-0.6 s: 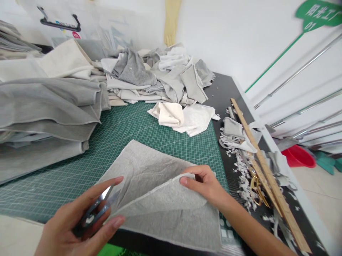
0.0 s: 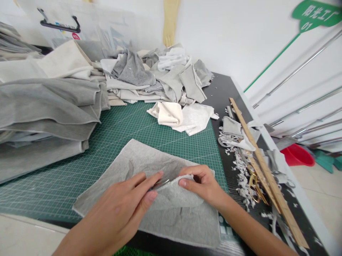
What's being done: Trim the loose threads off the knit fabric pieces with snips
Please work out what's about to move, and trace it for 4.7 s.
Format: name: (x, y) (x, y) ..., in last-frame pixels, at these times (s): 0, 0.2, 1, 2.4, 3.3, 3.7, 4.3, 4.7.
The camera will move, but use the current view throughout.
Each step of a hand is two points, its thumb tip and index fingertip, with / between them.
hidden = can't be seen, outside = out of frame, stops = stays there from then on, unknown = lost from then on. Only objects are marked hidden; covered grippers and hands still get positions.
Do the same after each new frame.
small blue-handled thread snips: (159, 185) (162, 186) (165, 187) (163, 187) (161, 189) (155, 182) (261, 164) (277, 170)
gray knit fabric piece: (158, 195) (159, 195) (160, 195) (157, 197) (154, 193) (155, 193) (163, 204) (169, 202)
left hand: (152, 194)/(165, 175) (156, 193)/(167, 178) (162, 197)/(169, 175) (157, 197)/(165, 180) (157, 195)/(167, 182) (151, 187)/(162, 178) (260, 163)/(236, 165) (278, 174)/(265, 161)

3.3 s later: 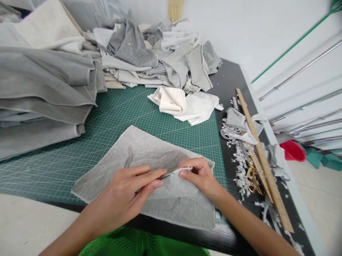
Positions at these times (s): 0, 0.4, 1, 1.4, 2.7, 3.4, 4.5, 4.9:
small blue-handled thread snips: (162, 177) (156, 171) (272, 158) (285, 164) (165, 168) stops
gray knit fabric piece: (154, 181) (155, 181) (163, 191) (169, 190) (164, 184) stops
left hand: (158, 184)/(168, 171) (152, 175)/(164, 167) (274, 156)/(243, 157) (286, 168)/(272, 155) (156, 175)/(167, 161) (156, 176)/(167, 163) (157, 175)/(169, 163) (156, 171)/(170, 161)
right hand: (177, 173)/(174, 176) (177, 172)/(177, 176) (176, 170)/(176, 172) (178, 168)/(177, 171) stops

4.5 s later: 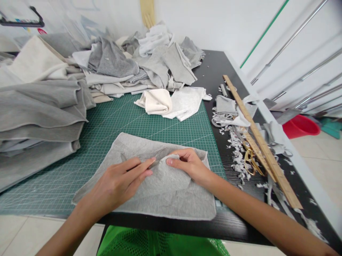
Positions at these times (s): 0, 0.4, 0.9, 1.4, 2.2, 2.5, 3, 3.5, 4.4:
small blue-handled thread snips: (153, 164) (151, 164) (254, 128) (288, 144) (143, 122) (141, 125) (136, 130) (137, 133) (136, 136)
gray knit fabric piece: (154, 180) (153, 180) (158, 185) (160, 185) (150, 185) (152, 185) (152, 185) (150, 187) (147, 189)
left hand: (147, 173)/(155, 160) (144, 169)/(154, 158) (264, 127)/(249, 133) (303, 155)/(284, 147) (152, 123)/(157, 116) (149, 124)/(153, 120) (143, 130)/(147, 124) (143, 134)/(148, 129) (141, 136)/(148, 130)
right hand: (165, 162)/(165, 165) (165, 161)/(166, 167) (164, 163)/(171, 171) (164, 158)/(162, 159) (164, 163)/(167, 168) (164, 162)/(168, 168) (164, 162)/(169, 168) (164, 163)/(167, 167) (175, 188)/(175, 189)

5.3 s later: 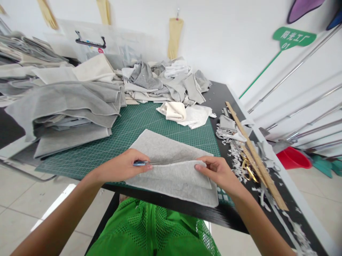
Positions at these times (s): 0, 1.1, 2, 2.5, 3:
small blue-handled thread snips: (144, 164) hidden (106, 153) (110, 158) (110, 162)
gray knit fabric piece: (172, 169) (168, 168) (170, 147) (147, 22) (54, 77)
right hand: (194, 166)/(191, 167) (188, 207)/(183, 209) (182, 125)/(181, 129) outside (87, 65)/(97, 63)

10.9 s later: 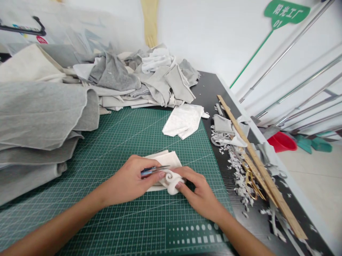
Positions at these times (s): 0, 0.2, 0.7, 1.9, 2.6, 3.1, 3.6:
small blue-handled thread snips: (154, 170) (152, 171) (121, 164) (132, 187) stops
cream folded fabric piece: (165, 171) (163, 171) (159, 178) outside stops
white knit fabric piece: (184, 120) (184, 120) (184, 120) (184, 120) (184, 116) (196, 104) hidden
left hand: (164, 173)/(161, 180) (163, 172)/(162, 178) (135, 175)/(147, 165) (124, 190)/(138, 189) (126, 188)/(141, 183) (126, 189)/(141, 185) (125, 191)/(140, 187)
right hand: (175, 183)/(167, 175) (174, 182)/(167, 173) (187, 176)/(181, 161) (54, 77)/(79, 70) (185, 124)/(177, 123) (185, 57)/(185, 60) unknown

